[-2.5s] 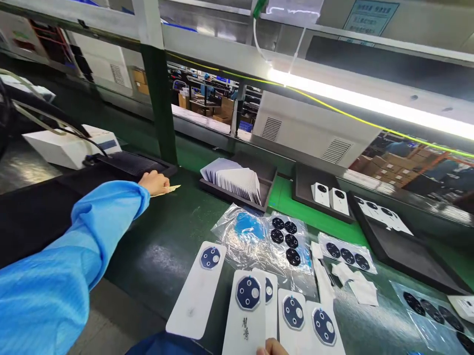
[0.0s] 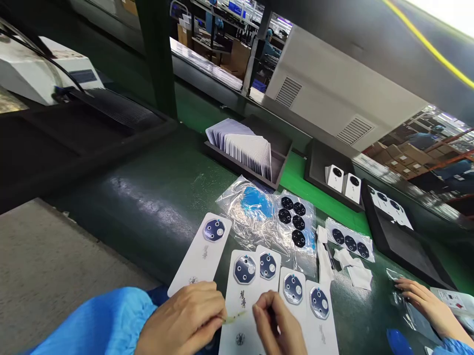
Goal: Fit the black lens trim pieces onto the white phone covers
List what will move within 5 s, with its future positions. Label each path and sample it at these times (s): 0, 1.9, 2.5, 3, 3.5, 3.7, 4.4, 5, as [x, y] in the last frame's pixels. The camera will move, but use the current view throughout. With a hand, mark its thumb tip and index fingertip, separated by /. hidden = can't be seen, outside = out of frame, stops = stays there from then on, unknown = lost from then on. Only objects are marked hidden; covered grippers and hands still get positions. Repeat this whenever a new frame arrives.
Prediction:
yellow sticker sheet: [233, 319] [222, 317] [229, 316] [231, 310] stops
left hand: [221, 314]/[217, 332] [206, 312]/[213, 326] [216, 311]/[221, 324] [219, 307]/[223, 318] [219, 306]/[223, 315] [219, 306]/[225, 313] [218, 305]/[228, 310] [220, 304]/[229, 308]

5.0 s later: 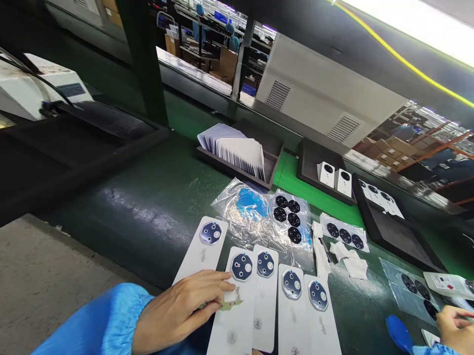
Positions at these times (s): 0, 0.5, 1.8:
white phone cover with calligraphy: [236, 301] [236, 300] [267, 292]
yellow sticker sheet: [229, 305] [229, 303] [269, 305]
left hand: [219, 303]/[229, 306] [220, 300]/[233, 302] [255, 300]/[264, 304]

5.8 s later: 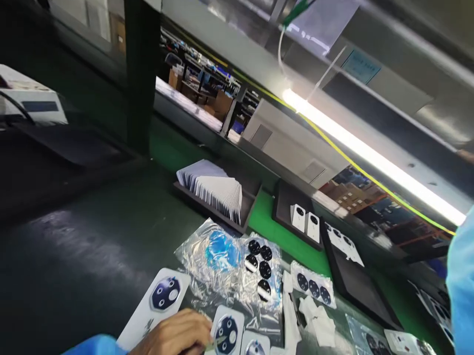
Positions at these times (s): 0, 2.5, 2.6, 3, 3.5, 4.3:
white phone cover: [152, 314] outside outside outside outside outside
small black lens trim piece: hidden hidden hidden outside [192, 352] hidden

